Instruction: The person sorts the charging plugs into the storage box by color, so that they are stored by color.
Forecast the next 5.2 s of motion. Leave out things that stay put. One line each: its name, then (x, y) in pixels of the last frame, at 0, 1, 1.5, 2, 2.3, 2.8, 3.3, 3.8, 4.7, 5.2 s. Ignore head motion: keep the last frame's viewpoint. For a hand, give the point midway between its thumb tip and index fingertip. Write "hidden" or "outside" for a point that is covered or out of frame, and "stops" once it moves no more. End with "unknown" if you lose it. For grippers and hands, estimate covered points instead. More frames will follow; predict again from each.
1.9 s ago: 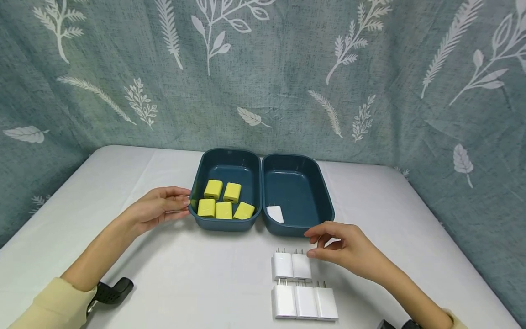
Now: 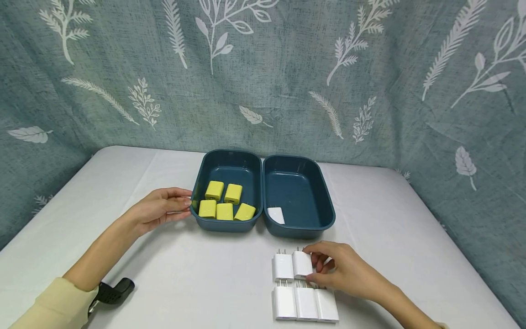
white charging plug: (302, 264) (302, 244) (301, 227) (301, 213) (302, 206) (295, 206) (291, 211) (290, 213) stops
right hand: (308, 263) (310, 245) (310, 230) (310, 215) (309, 208) (303, 206) (298, 210) (297, 212) (296, 208) (298, 212)

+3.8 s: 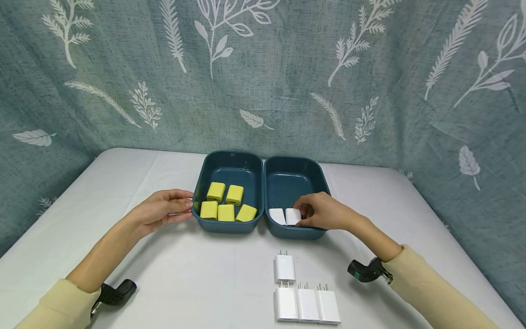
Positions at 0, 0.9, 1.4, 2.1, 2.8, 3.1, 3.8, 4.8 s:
right hand: (301, 216) (300, 212) (302, 217) (298, 243) (293, 258) (292, 263) (289, 267) (296, 260)

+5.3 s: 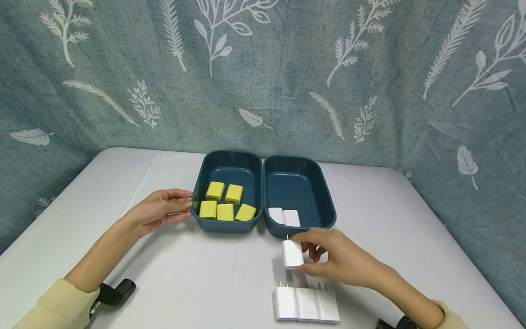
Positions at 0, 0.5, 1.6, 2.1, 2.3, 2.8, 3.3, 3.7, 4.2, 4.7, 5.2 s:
white charging plug: (293, 254) (299, 236) (313, 207) (309, 212) (308, 214) (307, 220) stops
right hand: (299, 254) (306, 236) (319, 208) (314, 212) (314, 214) (312, 216) (316, 214) (317, 214) (312, 228) (297, 257) (293, 282)

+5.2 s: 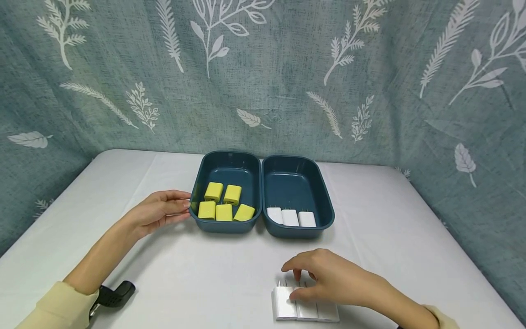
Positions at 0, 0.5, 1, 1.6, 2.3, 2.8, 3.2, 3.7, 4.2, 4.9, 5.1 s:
white charging plug: (284, 302) (284, 302) (284, 302) (283, 302) (284, 282) (287, 262) (292, 233) (295, 211) (295, 199) (283, 193) (281, 192)
right hand: (291, 281) (291, 298) (292, 300) (290, 300) (292, 281) (296, 260) (303, 234) (304, 213) (303, 199) (291, 192) (289, 191)

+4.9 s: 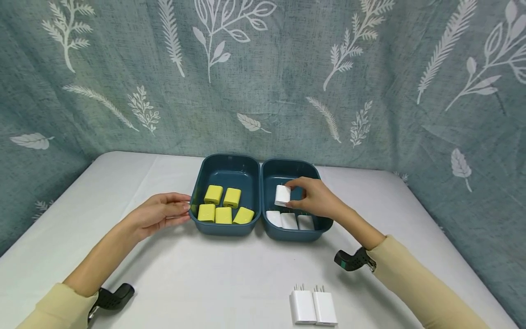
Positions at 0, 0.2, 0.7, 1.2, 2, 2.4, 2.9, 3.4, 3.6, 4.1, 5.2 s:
white charging plug: (283, 196) (281, 195) (276, 196) (273, 198) stops
right hand: (290, 195) (288, 194) (284, 195) (281, 197) (283, 196) (286, 193) (287, 198) (296, 211) (300, 222) (304, 255) (306, 302)

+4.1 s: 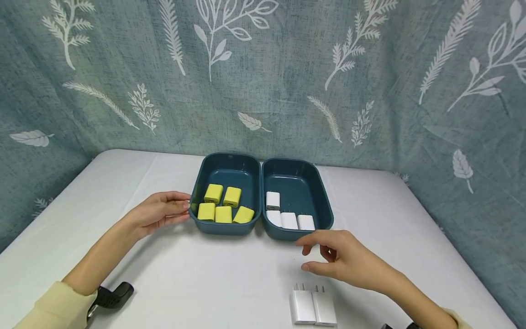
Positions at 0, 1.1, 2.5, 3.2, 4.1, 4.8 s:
white charging plug: (302, 306) (302, 307) (302, 266) (303, 233) (305, 201) (293, 196)
right hand: (304, 255) (306, 302) (311, 265) (313, 234) (313, 201) (300, 195)

